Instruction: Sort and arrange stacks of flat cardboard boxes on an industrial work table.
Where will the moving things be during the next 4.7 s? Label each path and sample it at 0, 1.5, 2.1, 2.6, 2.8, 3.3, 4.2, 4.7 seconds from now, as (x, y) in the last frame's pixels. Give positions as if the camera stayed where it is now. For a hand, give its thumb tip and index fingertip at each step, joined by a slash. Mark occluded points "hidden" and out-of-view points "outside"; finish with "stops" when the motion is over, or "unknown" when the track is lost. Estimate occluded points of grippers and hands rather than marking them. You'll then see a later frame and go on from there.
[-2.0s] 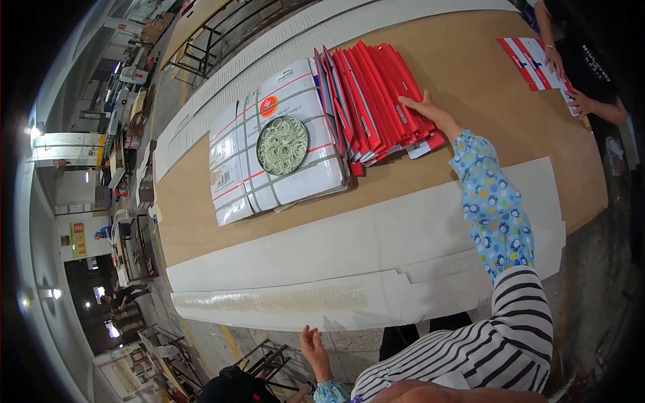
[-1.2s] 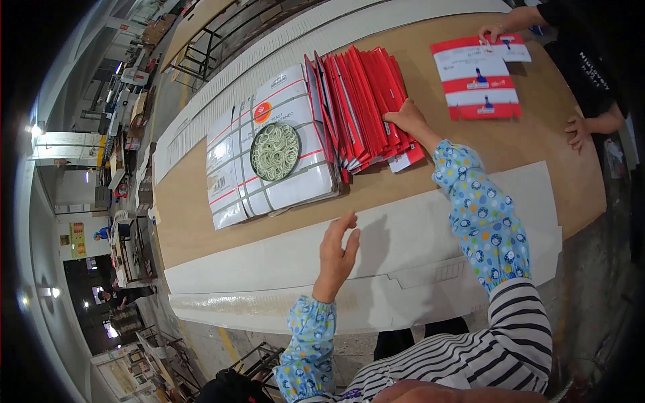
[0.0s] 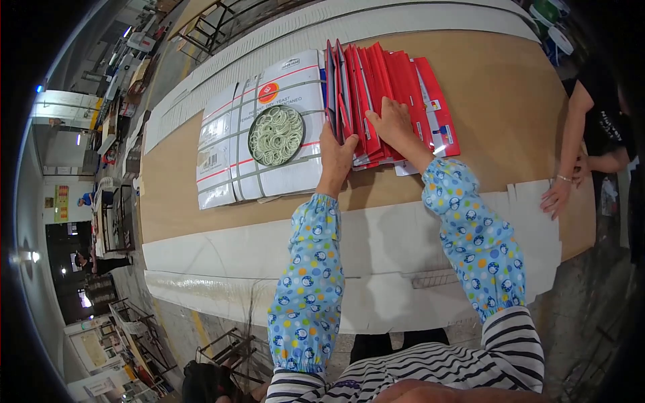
stack of red and white flat boxes: (348, 99) (281, 131) (290, 143) (308, 148) (310, 148) (299, 162) (293, 195) (292, 229)
left hand: (357, 136)/(331, 121) (296, 186)/(280, 163) (291, 187)/(290, 192) (312, 183)/(311, 182) (306, 188)/(316, 182) (291, 196)/(304, 190) (306, 238)/(312, 222) (303, 295)/(314, 265)
right hand: (369, 113)/(385, 104) (285, 149)/(305, 138) (305, 149)/(327, 135) (312, 155)/(330, 141) (313, 162)/(325, 150) (314, 170)/(319, 161) (323, 229)/(347, 200) (337, 295)/(364, 266)

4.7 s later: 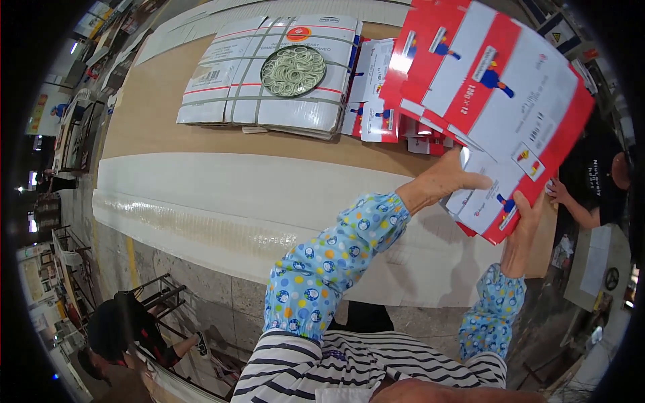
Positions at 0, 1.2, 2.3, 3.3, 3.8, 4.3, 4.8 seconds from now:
stack of red and white flat boxes: (489, 106) hidden hidden outside hidden outside (385, 373)
left hand: (490, 183)/(485, 158) outside unknown

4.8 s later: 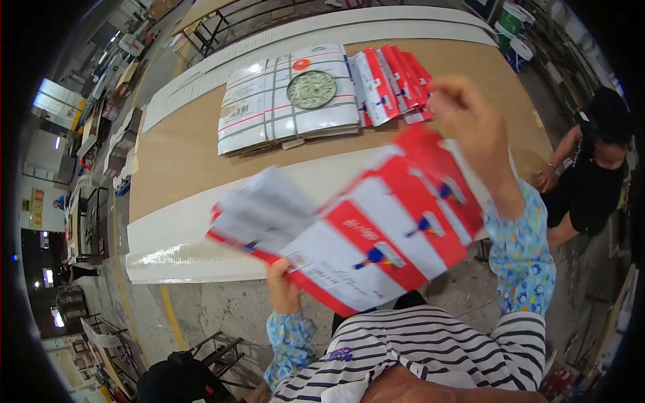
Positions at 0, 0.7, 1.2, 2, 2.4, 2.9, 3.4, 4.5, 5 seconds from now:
stack of red and white flat boxes: (358, 232) (197, 202) (230, 162) (546, 290) (568, 383) (566, 374) (573, 345) (580, 365) (582, 359)
round tin of rubber bands: (311, 90) (282, 84) (324, 76) (533, 349) hidden hidden hidden hidden hidden
left hand: (287, 261)/(281, 238) (185, 241)/(187, 238) (207, 204)/(204, 206) (525, 299)/(522, 277) (582, 357)/(583, 348) (577, 331)/(576, 329) (576, 301)/(575, 302) (587, 324)/(584, 323) (587, 316)/(585, 312)
right hand: (431, 107)/(431, 92) (293, 91)/(299, 89) (340, 86)/(346, 86) (529, 361)/(532, 357) outside (521, 370)/(522, 368) (520, 355)/(521, 352) (521, 385)/(523, 379) (514, 395)/(517, 388)

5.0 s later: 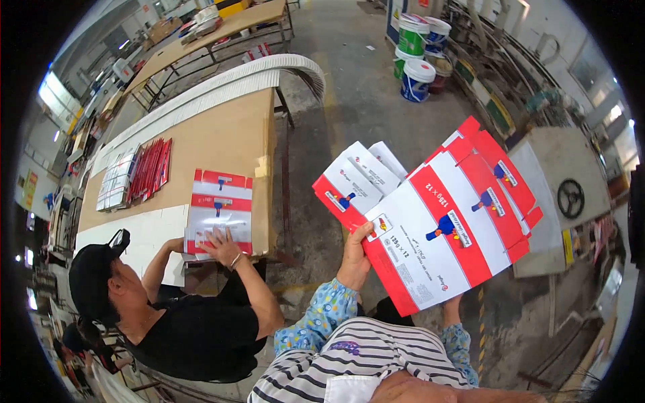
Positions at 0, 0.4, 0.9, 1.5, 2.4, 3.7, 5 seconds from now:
stack of red and white flat boxes: (433, 217) (357, 191) (239, 257) (246, 327) (280, 304) (291, 266) (305, 284)
round tin of rubber bands: hidden (427, 238) (363, 185) (288, 163) (286, 196) stops
left hand: (370, 225)/(374, 215) (294, 231)/(297, 219) (227, 332)/(221, 321) (274, 399)/(262, 388) (304, 358)/(285, 370) (311, 280)/(292, 296) (337, 303)/(325, 312)
right hand: (465, 273)/(460, 267) (434, 241)/(437, 235) (389, 192)/(387, 185) (315, 163)/(312, 160) (252, 182)/(234, 157) (291, 240)/(260, 259) (208, 147)/(190, 148)

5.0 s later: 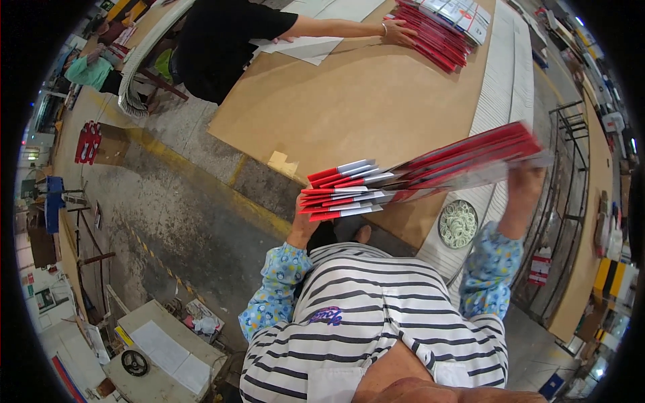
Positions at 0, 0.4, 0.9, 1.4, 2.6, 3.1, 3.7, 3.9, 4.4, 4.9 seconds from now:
stack of red and white flat boxes: (368, 186) (372, 208) (384, 194) (394, 168) (403, 172) (385, 177) (396, 178) (401, 183) (409, 177) (402, 169)
left hand: (331, 204)/(328, 189) (345, 206)/(341, 190) (370, 195)/(349, 159) (381, 196)/(355, 133) (369, 176)/(367, 157) (363, 175)/(358, 158) (383, 202)/(368, 158) (383, 196)/(374, 149) (391, 197)/(380, 146) (387, 180)/(377, 150)
right hand: (522, 161)/(528, 143) (513, 130)/(522, 123) (396, 181)/(393, 168) (463, 161)/(424, 135) (477, 174)/(466, 168) unknown

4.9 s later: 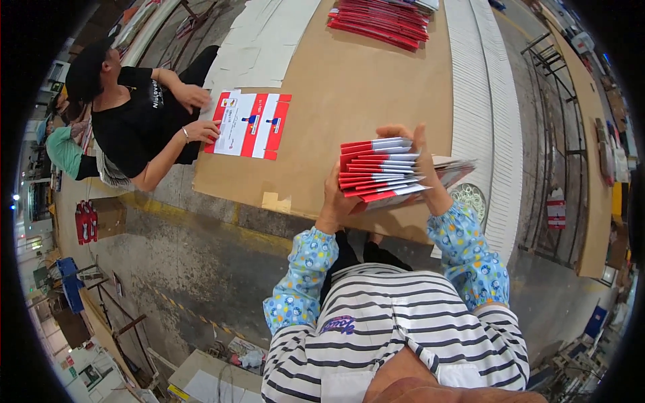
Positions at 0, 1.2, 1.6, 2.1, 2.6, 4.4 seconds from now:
stack of red and white flat boxes: (383, 173) (391, 199) (388, 183) (388, 175) (388, 178) (398, 175)
left hand: (373, 187)/(355, 161) (389, 209)/(368, 179) (377, 205)/(356, 169) (387, 195)/(361, 168) (387, 204)/(354, 162) (394, 194)/(373, 173)
right hand: (428, 125)/(386, 129) (437, 158)/(386, 150) (453, 171)/(399, 136) (455, 169)/(414, 134) (432, 160)/(404, 157) (455, 146)/(398, 134)

